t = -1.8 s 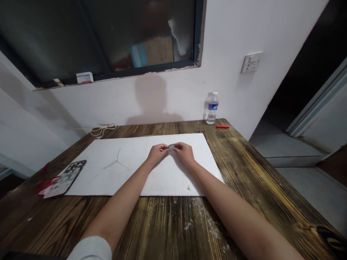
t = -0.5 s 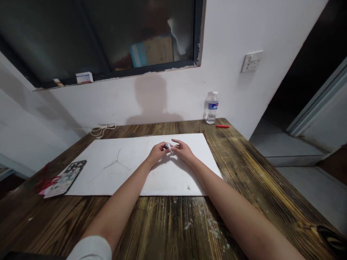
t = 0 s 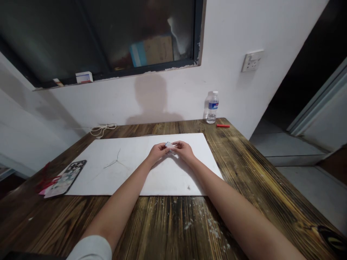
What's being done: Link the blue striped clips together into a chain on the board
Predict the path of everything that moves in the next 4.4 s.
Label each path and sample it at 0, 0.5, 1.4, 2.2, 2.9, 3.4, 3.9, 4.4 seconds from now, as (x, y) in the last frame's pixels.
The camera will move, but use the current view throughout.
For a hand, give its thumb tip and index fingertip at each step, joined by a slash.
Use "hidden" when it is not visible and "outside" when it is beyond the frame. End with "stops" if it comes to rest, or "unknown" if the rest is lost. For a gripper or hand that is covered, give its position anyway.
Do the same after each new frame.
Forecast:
left hand: (171, 148)/(171, 147) (170, 148)/(167, 151) (166, 143)/(167, 143) (163, 141)/(164, 144) (166, 144)/(165, 148) (166, 146)/(166, 145) (169, 147)/(166, 148) (162, 145)/(163, 146)
right hand: (170, 149)/(172, 145) (169, 149)/(171, 150) (175, 142)/(176, 144) (172, 145)/(173, 145) (175, 145)/(173, 145) (175, 145)/(175, 148) (175, 145)/(174, 147) (178, 143)/(175, 142)

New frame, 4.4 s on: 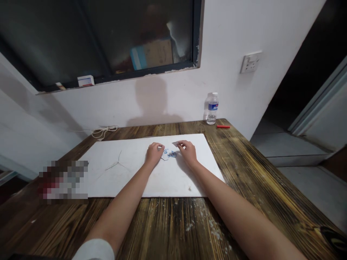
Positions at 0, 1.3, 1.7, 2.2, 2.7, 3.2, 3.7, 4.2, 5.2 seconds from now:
blue striped clip packet: hidden hidden hidden hidden hidden (157, 150) (154, 157) (149, 165) (148, 165)
left hand: (163, 146)/(164, 148) (178, 156)/(170, 146) (175, 189)/(177, 166) (192, 153)/(190, 143) (165, 157)/(167, 148) (197, 174)/(199, 157) (168, 145)/(168, 140) (175, 182)/(181, 165) (177, 179)/(183, 163)
right hand: (179, 145)/(175, 144) (195, 143)/(190, 139) (194, 143)/(189, 139) (202, 140)/(198, 137) (200, 141)/(197, 138) (201, 140)/(199, 137) (202, 138)/(202, 137) (199, 140)/(196, 138) (183, 152)/(179, 147)

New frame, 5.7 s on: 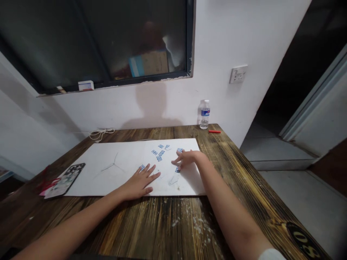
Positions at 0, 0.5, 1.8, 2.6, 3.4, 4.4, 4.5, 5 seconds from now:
left hand: (154, 191)/(160, 173) (164, 182)/(167, 167) (168, 208)/(179, 183) (154, 179)/(152, 167) (160, 166)/(154, 171) (156, 161)/(158, 159) (157, 163)/(160, 162) (160, 153)/(163, 162)
right hand: (179, 170)/(175, 163) (181, 157)/(177, 151) (180, 173)/(174, 151) (191, 160)/(185, 147) (186, 158)/(187, 153) (175, 153)/(174, 152) (168, 152)/(168, 152) (166, 157)/(164, 157)

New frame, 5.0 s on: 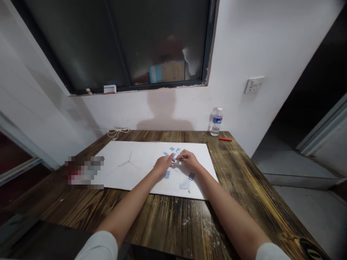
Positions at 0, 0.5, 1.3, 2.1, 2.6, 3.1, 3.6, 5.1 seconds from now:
blue striped clip packet: (191, 154) (191, 154) (189, 155) (187, 154) (187, 154) (186, 153) (186, 154) (174, 153)
left hand: (173, 154)/(174, 163) (177, 156)/(178, 158) (172, 151)/(172, 155) stops
right hand: (178, 159)/(176, 158) (177, 160)/(172, 154) (189, 157)/(190, 154) (188, 155)/(189, 155) (188, 155)/(188, 153) (187, 155)/(187, 155) (189, 155)/(187, 153) (174, 152)/(178, 155)

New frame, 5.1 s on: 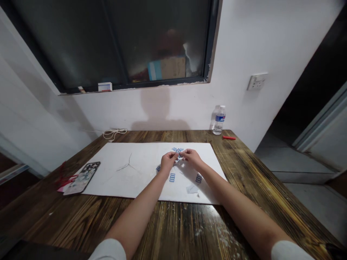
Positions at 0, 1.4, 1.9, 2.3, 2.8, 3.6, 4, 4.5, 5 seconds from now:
blue striped clip packet: hidden (192, 155) (182, 147) (179, 151) hidden hidden hidden hidden hidden
right hand: (179, 152)/(182, 156) (195, 157)/(195, 156) (183, 150)/(184, 147) (179, 152)/(182, 153) (178, 154)/(182, 156) (197, 169)/(195, 163) (190, 159)/(187, 159) (181, 154)/(178, 154) (183, 152)/(181, 155)

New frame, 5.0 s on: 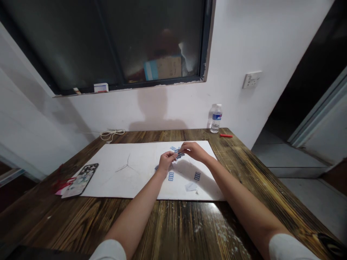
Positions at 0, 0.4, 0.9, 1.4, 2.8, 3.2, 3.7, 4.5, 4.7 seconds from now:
blue striped clip packet: (177, 154) (178, 155) (177, 154) (178, 153) (174, 153) (173, 153) (174, 152) (171, 149) (171, 149)
left hand: (178, 154)/(176, 156) (180, 155)/(178, 157) (177, 153)/(176, 154) (178, 153)/(176, 154) (173, 151)/(172, 154) (173, 150)/(172, 153) (175, 152)/(175, 154) (171, 150)/(170, 153) (171, 150)/(170, 152)
right hand: (181, 151)/(179, 154) (180, 155)/(180, 150) (191, 160)/(187, 155) (194, 164)/(191, 160) (174, 156)/(172, 152) (174, 157)/(172, 153) (176, 154)/(174, 152) (183, 171)/(176, 162) (184, 171)/(181, 167)

